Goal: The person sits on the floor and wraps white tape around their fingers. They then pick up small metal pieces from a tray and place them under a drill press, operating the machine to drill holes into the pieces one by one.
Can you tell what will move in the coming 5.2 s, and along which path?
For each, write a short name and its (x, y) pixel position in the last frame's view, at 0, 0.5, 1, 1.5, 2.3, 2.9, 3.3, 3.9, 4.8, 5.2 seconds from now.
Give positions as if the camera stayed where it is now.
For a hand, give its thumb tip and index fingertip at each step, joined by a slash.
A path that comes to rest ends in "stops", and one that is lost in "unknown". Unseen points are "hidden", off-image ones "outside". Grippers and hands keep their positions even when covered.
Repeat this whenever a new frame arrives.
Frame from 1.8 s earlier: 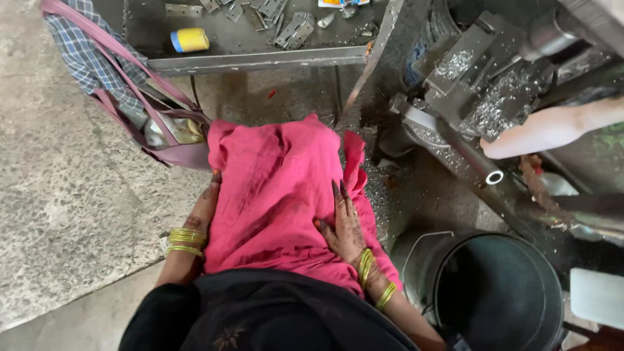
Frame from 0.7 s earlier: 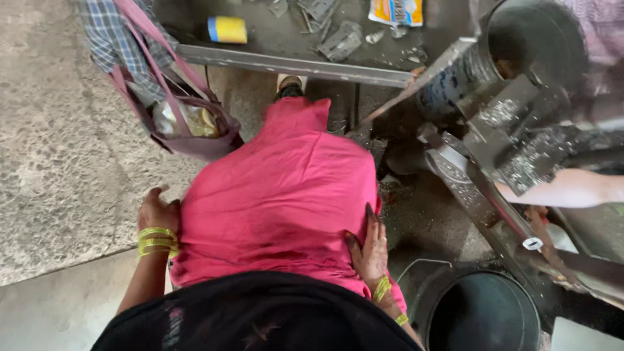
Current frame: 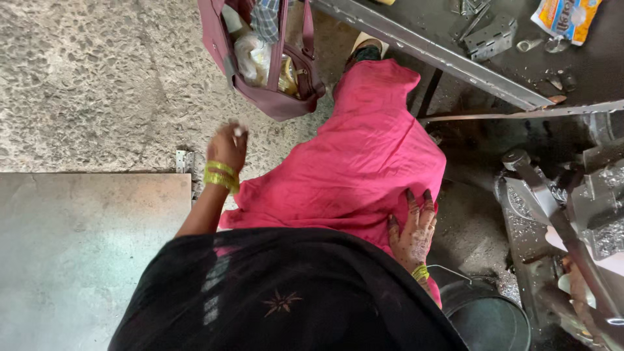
mauve handbag: (268, 74) (276, 77) (268, 70) (252, 73) (268, 91) (275, 85) (282, 85) (264, 84) (281, 78) (281, 78)
plastic bag with yellow contents: (263, 63) (263, 63) (256, 79) (331, 69) hidden hidden outside hidden hidden hidden
white tape roll on a metal hinge: hidden hidden hidden hidden hidden hidden hidden hidden (339, 121) (364, 114)
left hand: (246, 129)/(240, 126) (283, 95)/(272, 77) (274, 105)/(275, 103) (259, 91)/(259, 85) (240, 117)/(243, 126) (260, 110)/(261, 131) (268, 110)/(269, 124) (240, 98)/(243, 111) (322, 135)/(333, 114) (331, 123)/(338, 106)
right hand: (391, 218)/(409, 192) (345, 113)/(337, 104) (272, 88)/(260, 66) (411, 51)/(412, 46) (286, 126)/(267, 115) (274, 111)/(262, 99) (271, 66)/(268, 46) (259, 101)/(253, 79) (372, 129)/(356, 111) (381, 135)/(377, 132)

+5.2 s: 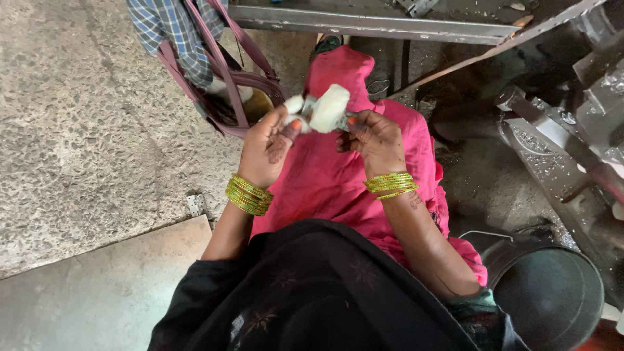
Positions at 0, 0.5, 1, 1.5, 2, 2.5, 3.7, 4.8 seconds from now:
white tape roll on a metal hinge: (329, 108) (333, 123) (343, 143) (336, 135) (342, 143) (341, 151) (352, 138) (288, 146)
left hand: (298, 127)/(299, 109) (311, 131)/(311, 104) (321, 143)/(335, 123) (323, 131)/(325, 112) (325, 143)/(330, 122) (328, 146)/(339, 126) (338, 156)/(316, 94) (276, 140)/(275, 99)
right hand: (353, 122)/(349, 122) (354, 132)/(350, 127) (363, 133)/(344, 140) (355, 141)/(353, 137) (364, 152)/(365, 138) (361, 156)/(362, 143) (362, 143)/(365, 137) (341, 138)/(348, 127)

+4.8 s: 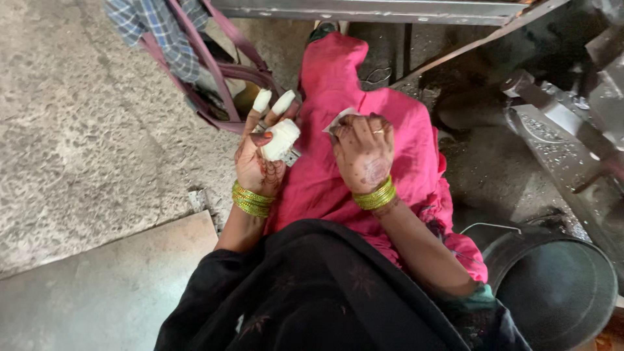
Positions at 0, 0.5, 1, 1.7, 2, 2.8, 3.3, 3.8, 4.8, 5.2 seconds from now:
white tape roll on a metal hinge: (281, 140) (292, 141) (294, 142) (298, 141) (298, 141) (297, 136) (301, 131) (308, 134) (311, 142) (313, 147)
left hand: (267, 134)/(266, 92) (263, 123)/(278, 86) (272, 126)/(274, 91) (254, 121)/(274, 99) (239, 116)/(282, 84) (248, 111)/(285, 81) (254, 113)/(280, 89) (288, 128)/(289, 106) (307, 133)/(297, 103) (308, 134)/(301, 101)
right hand: (336, 130)/(343, 119) (318, 153)/(327, 119) (318, 152)/(325, 136) (320, 147)/(315, 149) (321, 149)/(315, 146) (312, 156)/(324, 130) (321, 146)/(320, 142) (328, 149)/(335, 133) (337, 141)/(338, 131) (336, 148)/(341, 134)

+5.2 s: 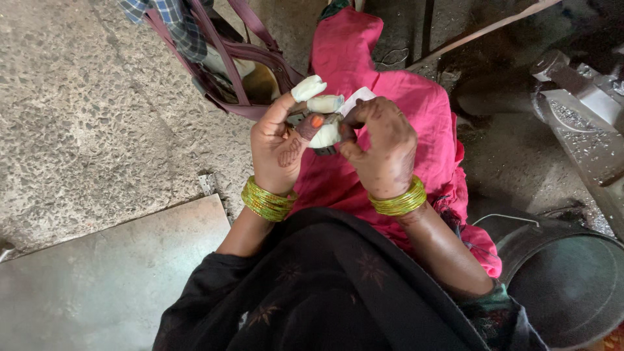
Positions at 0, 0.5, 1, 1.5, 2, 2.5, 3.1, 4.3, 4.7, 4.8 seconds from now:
white tape roll on a metal hinge: (325, 133) (319, 140) (329, 145) (331, 147) (328, 150) (331, 145) (337, 133) (343, 135) stops
left hand: (320, 118)/(313, 83) (315, 105)/(317, 75) (329, 114)/(313, 76) (332, 115)/(314, 73) (338, 117)/(341, 79) (341, 114)/(342, 76) (337, 110)/(322, 64) (359, 152)/(326, 76) (356, 155)/(330, 77) (350, 149)/(322, 73)
right hand: (349, 134)/(355, 119) (347, 148)/(346, 125) (344, 150)/(347, 130) (355, 144)/(350, 132) (348, 150)/(353, 147) (350, 154)/(357, 150) (357, 140)/(360, 119) (371, 149)/(380, 138) (374, 147)/(383, 140) (376, 142)/(381, 135)

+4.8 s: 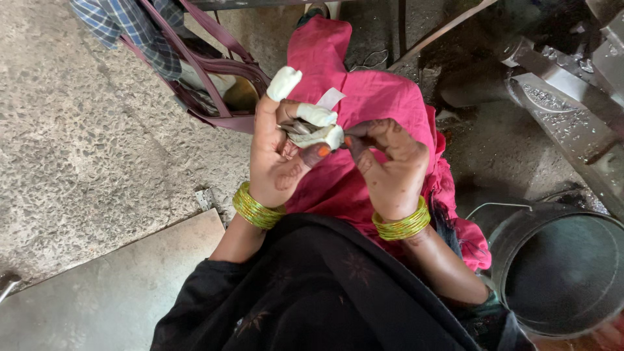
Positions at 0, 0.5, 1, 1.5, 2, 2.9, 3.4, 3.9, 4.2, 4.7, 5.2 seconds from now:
white tape roll on a metal hinge: (316, 136) (317, 134) (321, 132) (323, 138) (323, 139) (334, 151) (341, 150) (335, 151) (348, 149) (391, 144) (430, 148)
left hand: (321, 149)/(287, 80) (327, 147)/(296, 80) (334, 141)/(296, 81) (336, 150)/(303, 87) (336, 152)/(305, 89) (332, 139)/(322, 80) (348, 150)/(342, 78) (342, 169)/(328, 89) (357, 170)/(347, 85) (402, 163)/(403, 80) (434, 157)/(446, 81)
right hand: (349, 140)/(353, 133) (347, 143)/(352, 132) (357, 140)/(359, 133) (353, 144)/(357, 134) (353, 144)/(353, 136) (351, 166)/(351, 135) (362, 152)/(361, 137) (361, 165)/(357, 148) (374, 164)/(370, 147) (404, 165)/(412, 146) (447, 168)/(460, 150)

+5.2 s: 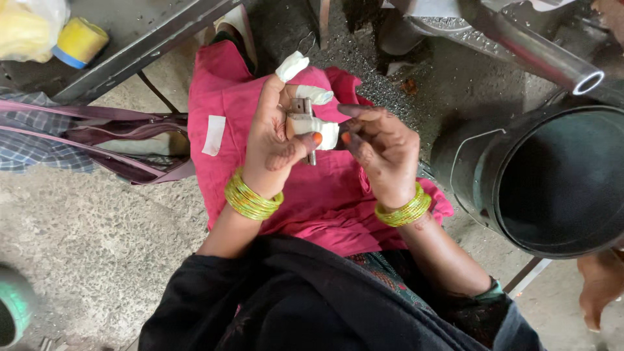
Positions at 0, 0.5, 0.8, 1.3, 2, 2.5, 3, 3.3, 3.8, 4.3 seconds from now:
plastic bag with yellow contents: (27, 27) (27, 27) (27, 27) (27, 27) (27, 27) hidden hidden hidden hidden (81, 25)
white tape roll on a metal hinge: (314, 132) (325, 152) (317, 151) (316, 151) (305, 152) (298, 155) (135, 174) hidden hidden hidden
left hand: (320, 139)/(297, 63) (328, 145)/(336, 83) (322, 145)/(327, 80) (325, 147)/(320, 77) (303, 164)/(282, 86) (304, 165)/(280, 106) (147, 174)/(115, 161) (175, 145)/(167, 123) (135, 182)/(99, 193) (148, 175)/(112, 186)
right hand: (346, 141)/(345, 120) (346, 160)/(354, 162) (343, 163)/(352, 166) (345, 165)/(346, 169) (336, 160)/(337, 143) (328, 152)/(324, 144) (263, 143)/(255, 135) (259, 131)/(252, 123) (209, 127)/(199, 120) outside

